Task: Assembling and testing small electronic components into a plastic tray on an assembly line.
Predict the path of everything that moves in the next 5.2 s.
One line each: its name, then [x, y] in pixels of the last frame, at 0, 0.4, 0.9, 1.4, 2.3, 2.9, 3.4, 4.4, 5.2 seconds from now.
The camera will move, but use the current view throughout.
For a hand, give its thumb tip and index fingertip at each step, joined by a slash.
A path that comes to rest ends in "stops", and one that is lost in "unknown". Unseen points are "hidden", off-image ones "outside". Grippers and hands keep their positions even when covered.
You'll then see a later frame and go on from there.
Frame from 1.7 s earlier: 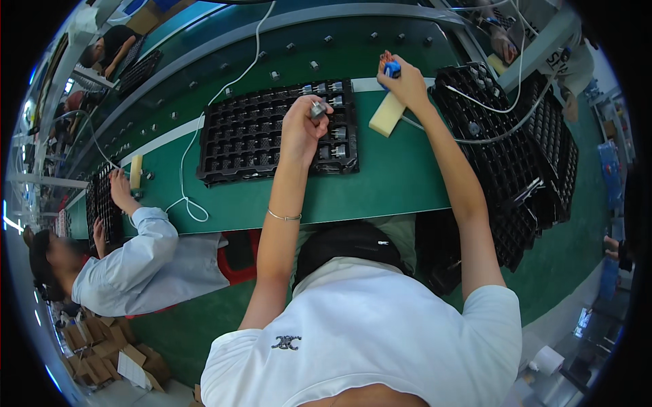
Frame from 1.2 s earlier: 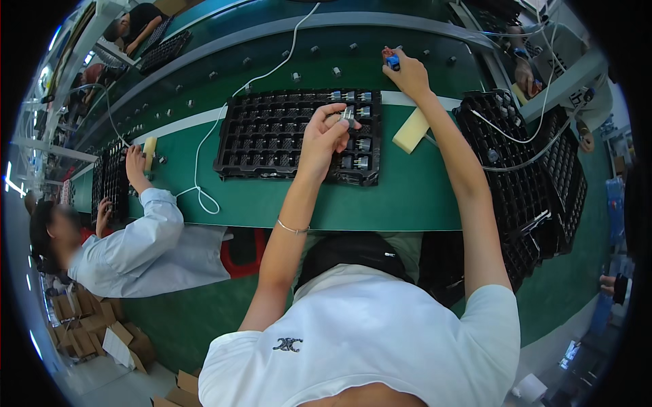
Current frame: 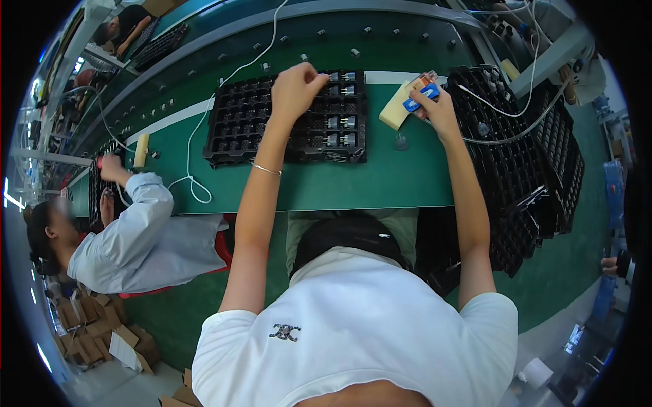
blue and orange battery tester: [422, 93] [437, 92] [439, 94] [412, 106] [406, 120] [405, 121] [422, 97] [415, 95] [414, 94]
small grey pronged component: [401, 142] [409, 140] [421, 137] [378, 114] [383, 124] [383, 123] hidden hidden hidden
left hand: [330, 81]/[316, 83] [429, 180]/[432, 164] [421, 129]/[437, 131] [380, 110]/[380, 110] [385, 123]/[370, 136] [382, 121]/[374, 138] [325, 72]/[303, 79] [345, 114]/[337, 109] unknown
right hand: [410, 92]/[413, 93] [431, 87]/[429, 89] [435, 88]/[432, 88] [414, 103]/[400, 95] [404, 116]/[395, 114] [403, 119]/[394, 116] [410, 100]/[418, 92] [404, 102]/[418, 95] [404, 100]/[415, 97]

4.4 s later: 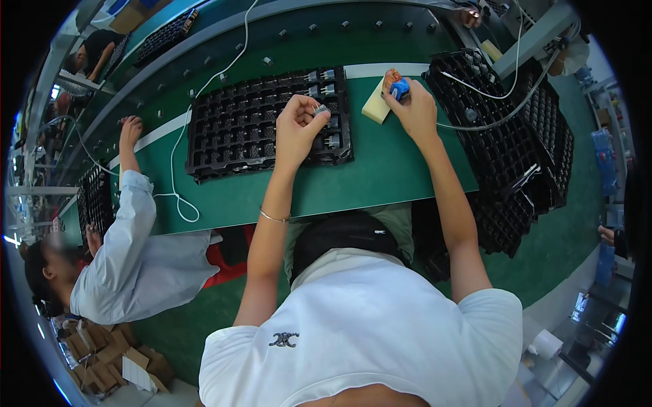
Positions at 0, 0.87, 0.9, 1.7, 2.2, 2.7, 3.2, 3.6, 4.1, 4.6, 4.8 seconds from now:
blue and orange battery tester: [397, 85] [397, 84] [397, 84] [364, 35] [361, 85] [381, 112] [403, 84] [402, 84] [393, 61] [363, 36] [377, 39]
small grey pronged component: [321, 111] hidden hidden [301, 106] [317, 109] [356, 132] hidden hidden hidden hidden [343, 49]
small grey pronged component: hidden hidden hidden hidden hidden hidden hidden [314, 107] [327, 109] [324, 104] [327, 102]
right hand: [387, 94]/[400, 85] [387, 92]/[398, 87] [387, 92]/[398, 87] [357, 44]/[366, 35] [352, 85]/[346, 77] [379, 115]/[372, 106] [392, 93]/[405, 77] [392, 93]/[404, 79] [382, 72]/[390, 60] [356, 47]/[365, 40] [362, 50]/[368, 42]

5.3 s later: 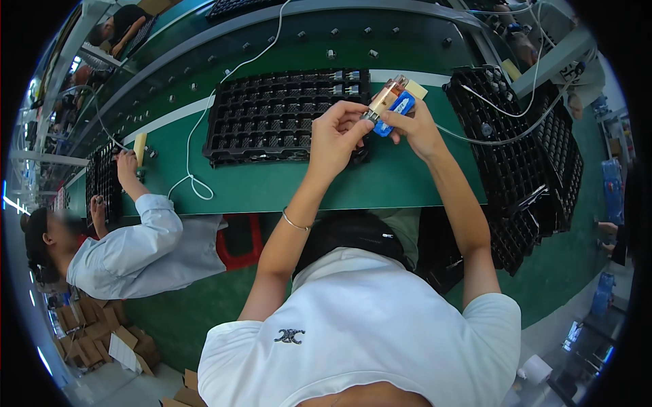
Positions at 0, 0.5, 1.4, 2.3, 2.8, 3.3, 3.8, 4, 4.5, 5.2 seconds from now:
blue and orange battery tester: [391, 106] [423, 94] [419, 92] [392, 57] [399, 105] [417, 107] [427, 102] [429, 102] [436, 104] [432, 108]
small grey pronged component: [369, 118] hidden hidden hidden [380, 60] stops
small grey pronged component: hidden hidden [347, 114] [346, 104] [373, 115] [376, 139] [376, 139] [434, 159] [425, 142] [409, 120]
left hand: [372, 122]/[368, 114] [341, 141]/[316, 145] [350, 118]/[343, 109] [348, 115]/[348, 100] [375, 123]/[367, 112] [354, 130]/[338, 126] [429, 183]/[420, 160] [431, 173]/[423, 153] [428, 152]/[427, 142] [412, 124]/[413, 114]
right hand: [383, 115]/[378, 102] [413, 98]/[424, 89] [408, 98]/[421, 86] [381, 60]/[387, 51] [392, 102]/[386, 96] [410, 109]/[406, 103] [417, 99]/[423, 93] [418, 99]/[425, 96] [428, 100]/[433, 95] [430, 104]/[424, 98]

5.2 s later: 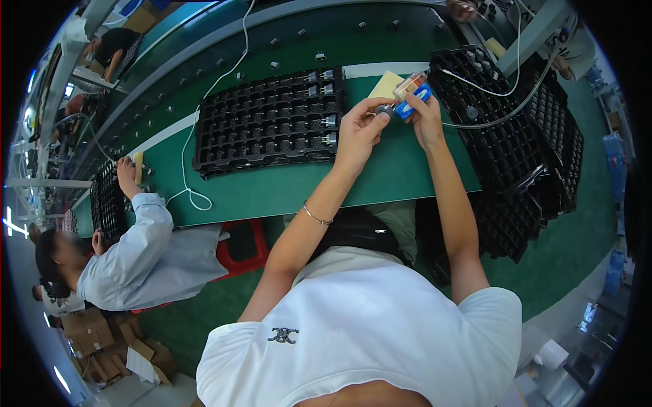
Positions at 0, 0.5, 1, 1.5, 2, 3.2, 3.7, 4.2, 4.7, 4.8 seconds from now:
blue and orange battery tester: [412, 97] [404, 100] [405, 101] [412, 91] [394, 84] [379, 40] [359, 48] [371, 106] [377, 121] [380, 120]
small grey pronged component: [384, 111] [387, 109] [393, 108] [393, 96] hidden hidden hidden [315, 52] stops
small grey pronged component: hidden hidden hidden hidden hidden [313, 106] [316, 102] [347, 121] [357, 132] [362, 132]
left hand: [388, 115]/[389, 105] [389, 111]/[383, 102] [393, 114]/[381, 100] [329, 119]/[313, 124] [333, 121]/[316, 127] [303, 97]/[318, 95] [318, 106]/[313, 99] [349, 125]/[342, 119] [359, 137]/[350, 130] [357, 138]/[344, 131]
right hand: [408, 93]/[403, 87] [402, 95]/[395, 93] [402, 98]/[394, 95] [404, 89]/[407, 81] [385, 95]/[397, 80] [369, 51]/[378, 40] [350, 54]/[355, 45] [360, 111]/[356, 100] [369, 129]/[361, 115] [376, 121]/[368, 110]

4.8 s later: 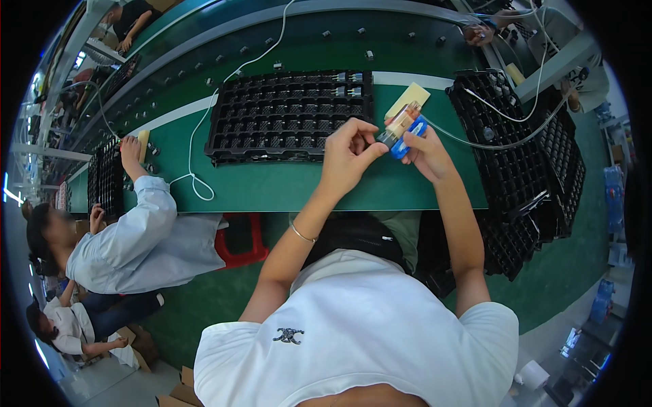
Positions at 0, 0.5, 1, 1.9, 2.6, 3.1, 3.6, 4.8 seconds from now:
blue and orange battery tester: [404, 130] [424, 96] [425, 95] [424, 97] [405, 48] [391, 59] [396, 94] [421, 97]
small grey pronged component: [386, 139] hidden hidden hidden hidden hidden [322, 49] [322, 49]
small grey pronged component: hidden hidden [357, 120] [353, 113] [352, 103] [350, 95] [376, 102] hidden
left hand: [381, 144]/[369, 135] [356, 142]/[339, 145] [349, 114]/[345, 117] [346, 101]/[352, 109] [355, 108]/[351, 99] [353, 101]/[345, 95] [376, 106]/[365, 99] [364, 94]/[349, 92]
right hand: [402, 131]/[393, 118] [413, 101]/[429, 89] [413, 100]/[427, 92] [413, 102]/[424, 94] [395, 56]/[405, 46] [384, 62]/[386, 54] [388, 96]/[381, 90] [409, 103]/[423, 92]

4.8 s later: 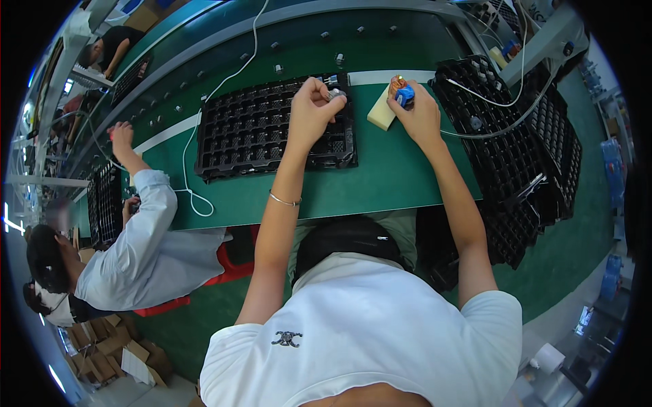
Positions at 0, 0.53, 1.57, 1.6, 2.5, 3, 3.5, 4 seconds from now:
blue and orange battery tester: [402, 93] [379, 44] [384, 106] [384, 106] [398, 87] [398, 88] [403, 92] [400, 86]
small grey pronged component: [336, 96] [337, 108] [359, 119] [361, 119] hidden hidden hidden hidden
small grey pronged component: hidden hidden [312, 88] [312, 88] [311, 76] [329, 98] stops
left hand: [342, 97]/[327, 97] [339, 108]/[344, 105] [369, 124]/[358, 115] [369, 124]/[359, 114] [321, 76]/[303, 79] [334, 102]/[323, 100] stops
right hand: [391, 100]/[404, 87] [369, 53]/[379, 42] [374, 108]/[369, 99] [374, 108]/[369, 99] [387, 93]/[401, 85] [389, 97]/[400, 86] [393, 97]/[405, 88] [388, 92]/[398, 77]

